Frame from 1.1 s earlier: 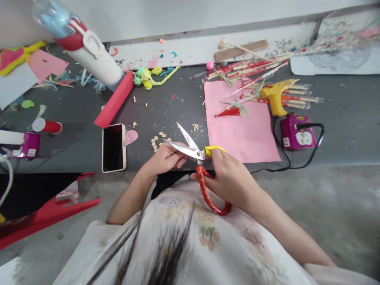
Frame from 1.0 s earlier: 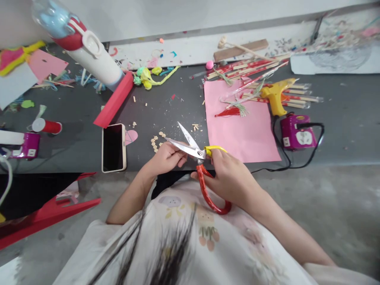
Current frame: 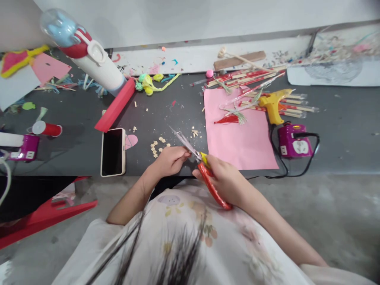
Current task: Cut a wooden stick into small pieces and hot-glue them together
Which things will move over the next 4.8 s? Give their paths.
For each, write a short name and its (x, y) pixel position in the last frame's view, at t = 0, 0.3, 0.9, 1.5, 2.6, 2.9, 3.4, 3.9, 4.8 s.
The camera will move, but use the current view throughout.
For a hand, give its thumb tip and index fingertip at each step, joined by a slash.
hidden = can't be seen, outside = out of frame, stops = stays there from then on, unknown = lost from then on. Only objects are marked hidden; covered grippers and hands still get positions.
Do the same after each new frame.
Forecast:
scissors with red and yellow handles: (198, 157) (202, 152) (207, 151) (230, 149) (204, 156) (204, 156) (202, 157) (192, 157) (194, 159)
short thin wooden stick: (190, 151) (190, 145) (184, 139) (181, 142) (187, 150) (187, 150) (186, 148) (179, 144) (181, 149)
left hand: (188, 154)/(183, 164) (190, 148)/(191, 156) (186, 141)/(176, 154) (180, 144)/(184, 149) (186, 149)/(186, 161) (185, 149)/(184, 162) (185, 149)/(186, 158) (179, 143)/(176, 153) (182, 150)/(179, 161)
right hand: (196, 170)/(204, 171) (200, 166)/(207, 163) (203, 162)/(213, 162) (225, 162)/(234, 161) (198, 176)/(206, 162) (198, 176)/(206, 162) (194, 171)/(206, 167) (188, 175)/(199, 171) (189, 177)/(197, 167)

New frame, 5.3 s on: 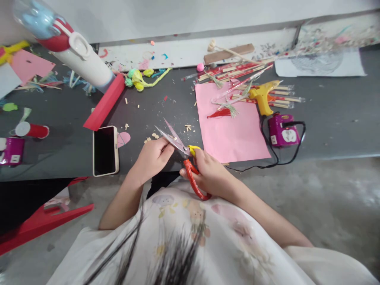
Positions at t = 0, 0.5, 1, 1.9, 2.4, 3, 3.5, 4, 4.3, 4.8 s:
short thin wooden stick: (172, 142) (170, 143) (169, 144) (167, 142) (171, 139) (171, 146) (169, 142) (171, 151) (172, 153) (170, 149)
left hand: (172, 144)/(174, 151) (171, 144)/(172, 152) (170, 146)/(171, 154) (165, 143)/(163, 153) (168, 143)/(172, 145) (170, 148)/(169, 158) (169, 143)/(165, 155) (171, 150)/(165, 164) (172, 152)/(167, 165) (172, 149)/(160, 165)
right hand: (183, 169)/(189, 159) (181, 171)/(187, 158) (181, 172)/(188, 162) (181, 169)/(192, 165) (183, 168)/(191, 165) (189, 177)/(194, 167) (188, 175)/(193, 169) (184, 176)/(195, 164) (184, 178)/(196, 166) (190, 177)/(193, 170)

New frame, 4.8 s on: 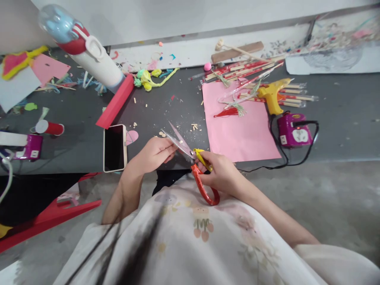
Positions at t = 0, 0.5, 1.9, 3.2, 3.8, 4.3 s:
left hand: (180, 146)/(168, 162) (176, 142)/(168, 157) (178, 148)/(174, 159) (180, 147)/(178, 158) (178, 145)/(175, 158) (175, 145)/(174, 157)
right hand: (196, 174)/(200, 167) (195, 173)/(202, 169) (189, 172)/(199, 162) (189, 173)/(199, 156) (190, 169)/(201, 161) (190, 168)/(203, 164)

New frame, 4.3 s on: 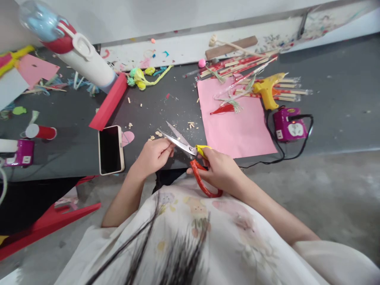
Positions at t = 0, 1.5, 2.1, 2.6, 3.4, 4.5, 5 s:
short thin wooden stick: (175, 144) (177, 146) (178, 150) (178, 150) (179, 149) (178, 149) (179, 152)
left hand: (172, 145)/(172, 156) (176, 146)/(178, 154) (178, 148)/(178, 160) (179, 148)/(178, 161) (179, 146)/(179, 158) (180, 146)/(178, 160) (180, 148)/(181, 157)
right hand: (188, 168)/(201, 162) (190, 165)/(198, 155) (190, 170)/(199, 158) (191, 168)/(200, 159) (191, 168)/(199, 153) stops

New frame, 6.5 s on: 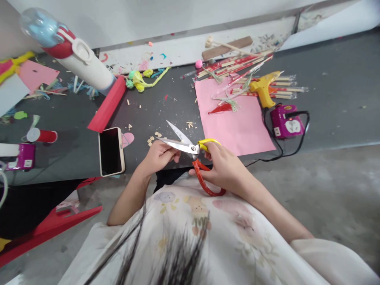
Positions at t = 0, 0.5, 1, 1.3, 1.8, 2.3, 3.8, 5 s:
right hand: (192, 168)/(199, 151) (196, 166)/(203, 157) (196, 164)/(201, 152) (195, 166)/(200, 150) (197, 165)/(205, 161) (194, 165)/(203, 160) (195, 167)/(203, 157) (194, 167)/(205, 161)

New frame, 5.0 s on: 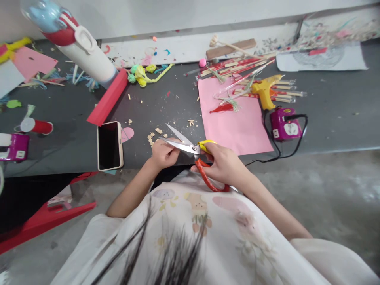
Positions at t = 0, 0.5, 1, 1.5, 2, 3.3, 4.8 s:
left hand: (179, 145)/(181, 149) (184, 145)/(184, 154) (185, 145)/(184, 155) (183, 144)/(183, 153) (187, 147)/(187, 157) (188, 146)/(188, 155) (182, 142)/(178, 153)
right hand: (194, 164)/(205, 158) (194, 164)/(203, 148) (194, 162)/(203, 153) (196, 158)/(207, 153) (196, 163)/(205, 151) (197, 162)/(207, 153) (187, 169)/(199, 156)

